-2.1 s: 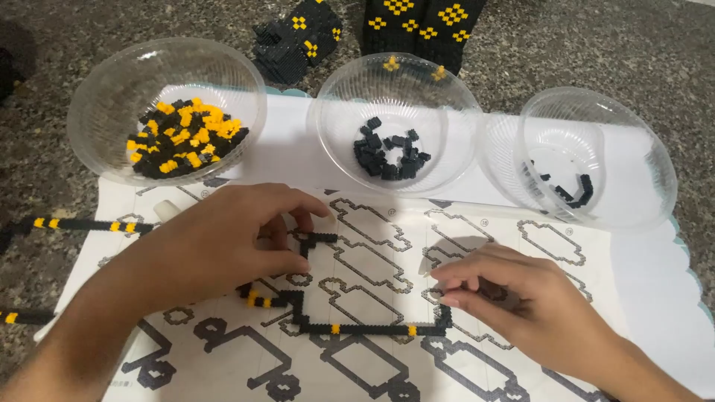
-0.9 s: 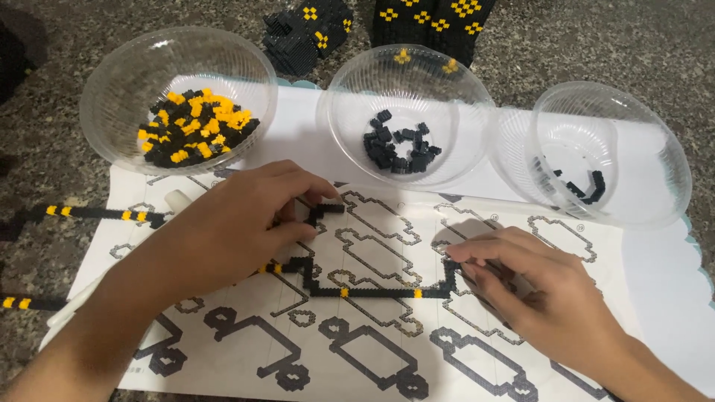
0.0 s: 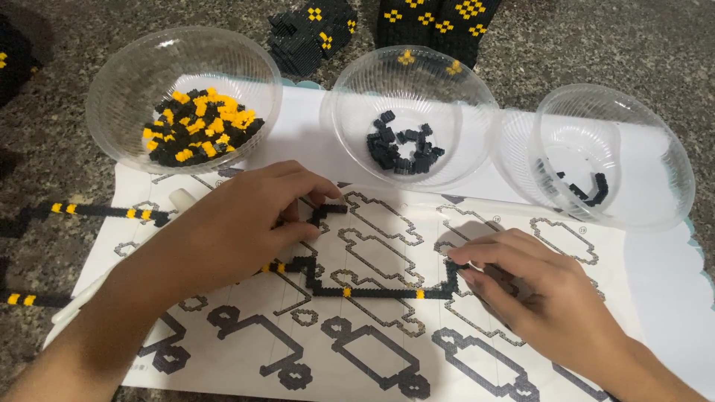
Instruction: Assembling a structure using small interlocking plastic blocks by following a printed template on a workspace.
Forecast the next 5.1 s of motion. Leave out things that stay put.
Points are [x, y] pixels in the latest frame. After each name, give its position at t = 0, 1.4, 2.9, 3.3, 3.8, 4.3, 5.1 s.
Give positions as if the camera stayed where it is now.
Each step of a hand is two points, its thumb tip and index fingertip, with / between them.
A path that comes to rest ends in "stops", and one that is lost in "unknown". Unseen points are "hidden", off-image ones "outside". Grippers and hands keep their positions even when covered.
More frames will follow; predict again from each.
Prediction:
black and yellow block outline piece: [330, 291] [334, 276] [337, 282] [336, 283] [335, 288] [333, 285] [325, 274]
left hand: [312, 232]/[337, 202] [316, 221]/[335, 181] [308, 234]/[337, 190] [307, 237]/[334, 186] [305, 239]/[338, 191] [306, 237]/[335, 189] [302, 218]/[333, 170]
right hand: [468, 280]/[450, 259] [480, 270]/[462, 248] [479, 269]/[460, 248] [480, 270]/[461, 249] [474, 275]/[456, 252] [474, 276]/[457, 253] [475, 271]/[468, 255]

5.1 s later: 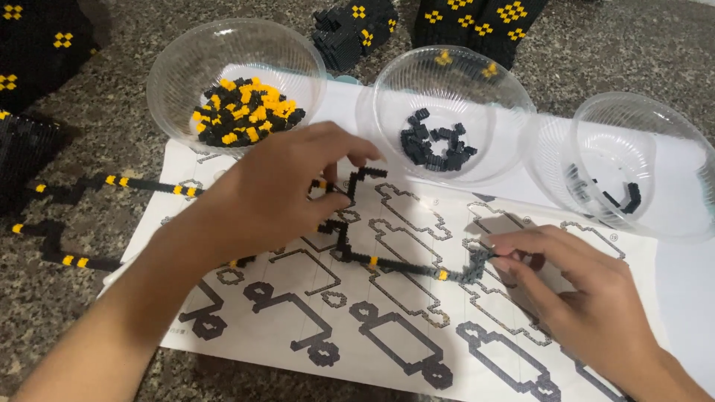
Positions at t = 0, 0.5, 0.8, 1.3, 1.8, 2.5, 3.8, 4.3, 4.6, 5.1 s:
black and yellow block outline piece: [357, 258] [366, 242] [367, 223] [371, 222] [373, 223] [373, 245] [355, 270] [359, 264] [361, 261] [363, 250]
left hand: [340, 203]/[374, 159] [351, 199]/[380, 158] [350, 178]/[369, 149] [351, 173]/[371, 152] [353, 174]/[374, 146] [354, 191]/[378, 150] [340, 218]/[364, 178] [344, 217]/[364, 175] [347, 216]/[368, 168] [346, 202]/[367, 156]
right hand: [504, 267]/[498, 251] [507, 260]/[505, 239] [509, 263]/[507, 240] [523, 256]/[514, 237] [528, 252]/[520, 233] [527, 242]/[522, 233] [498, 269]/[495, 257] [505, 260]/[501, 250] [508, 258]/[503, 248] [505, 262]/[504, 245]

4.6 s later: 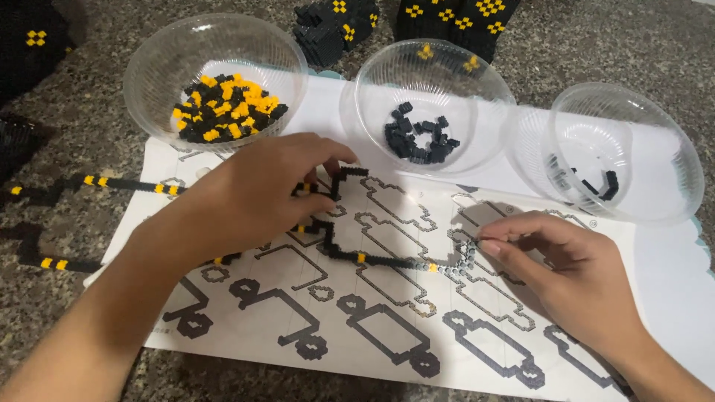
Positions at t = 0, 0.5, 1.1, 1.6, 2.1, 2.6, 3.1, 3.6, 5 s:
black and yellow block outline piece: [345, 256] [347, 244] [351, 239] [358, 233] [361, 238] [336, 286] [334, 287] [297, 306] [319, 303]
left hand: [330, 210]/[350, 163] [329, 197]/[348, 150] [332, 192]/[353, 143] [337, 186]/[357, 141] [339, 187]/[362, 144] [319, 241]/[349, 195] [347, 215]/[358, 188] [333, 236]/[356, 220] [342, 226]/[360, 202]
right hand: [489, 248]/[485, 238] [487, 251]/[485, 235] [488, 246]/[484, 231] [503, 240]/[502, 224] [507, 235]/[509, 212] [485, 272]/[474, 254] [564, 202]/[553, 194] [427, 143]/[416, 124] [467, 138]/[435, 145]

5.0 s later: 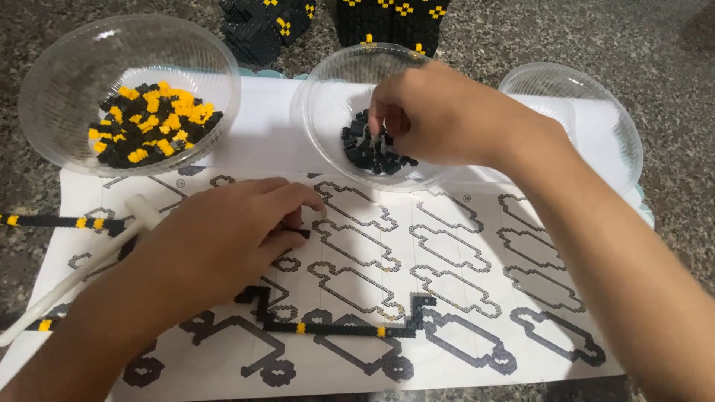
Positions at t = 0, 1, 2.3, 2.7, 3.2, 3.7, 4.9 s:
black and yellow block outline piece: [281, 326] [284, 324] [283, 325] [282, 326] [283, 326] [283, 327] [261, 306]
left hand: [297, 239]/[314, 211] [299, 236]/[315, 208] [299, 237]/[317, 211] [297, 238]/[318, 207] [297, 239]/[317, 210] [297, 238]/[317, 211] [416, 337]/[419, 265]
right hand: [417, 133]/[386, 143] [414, 144]/[369, 157] [398, 132]/[378, 128] [388, 92]/[370, 93] [375, 164]/[362, 166] [371, 126]/[357, 143] [465, 296]/[460, 270]

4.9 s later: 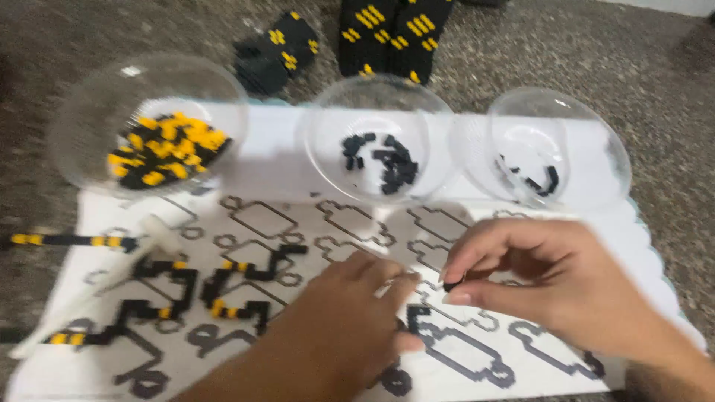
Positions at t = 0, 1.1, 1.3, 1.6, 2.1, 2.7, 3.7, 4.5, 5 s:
black and yellow block outline piece: [264, 318] [241, 306] [242, 299] [272, 314] [280, 331] [276, 337] [272, 344] [272, 349] [271, 353]
small black block: [450, 286] [425, 285] [436, 288] [434, 301] [436, 295] stops
left hand: [414, 348]/[414, 278] [391, 262]/[396, 230] [389, 261]/[391, 230] [417, 291]/[420, 266] [421, 291]/[429, 269] [417, 292]/[428, 268] [417, 291]/[421, 276] stops
right hand: [455, 304]/[449, 278] [437, 297]/[425, 263] [444, 305]/[432, 257] [447, 315]/[435, 263] [445, 311]/[452, 220] [445, 310]/[449, 227] [442, 312]/[458, 242] stops

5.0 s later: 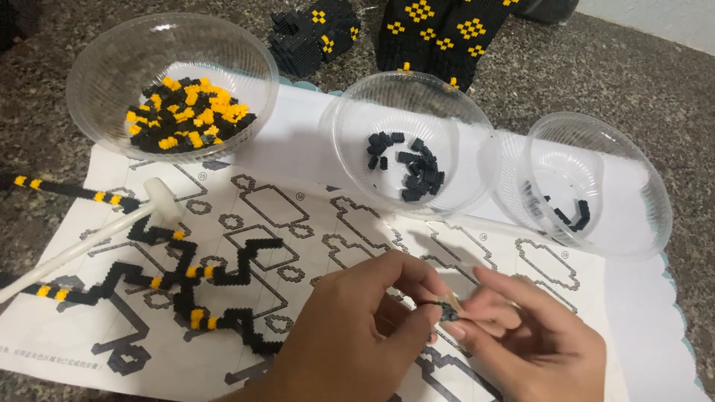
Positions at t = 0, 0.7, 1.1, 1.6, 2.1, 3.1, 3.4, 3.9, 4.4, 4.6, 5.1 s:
black and yellow block outline piece: [263, 347] [282, 334] [286, 336] [278, 341] [279, 342] [282, 346] [281, 346] [281, 342] [286, 345] [285, 343] [290, 338]
small white plastic mallet: [104, 233] [104, 233] [96, 237] [133, 246] [396, 299] [394, 303] [390, 320] [386, 321] [371, 332] [376, 330] [366, 332]
left hand: [432, 308]/[435, 300] [10, 376]/outside [3, 325]/outside [71, 356]/[86, 312] [342, 390]/[383, 331] [357, 393]/[392, 330] [323, 400]/[386, 334] outside/[374, 344] outside/[360, 363] outside/[367, 364] outside/[353, 368]
right hand: [449, 336]/[480, 269] [448, 330]/[443, 284] [452, 332]/[439, 280] [452, 335]/[445, 285] [451, 337]/[454, 274] [453, 341]/[453, 288] [450, 341]/[454, 291] [450, 342]/[452, 294] [451, 342]/[459, 297] [451, 337]/[456, 297] [455, 332]/[459, 292]

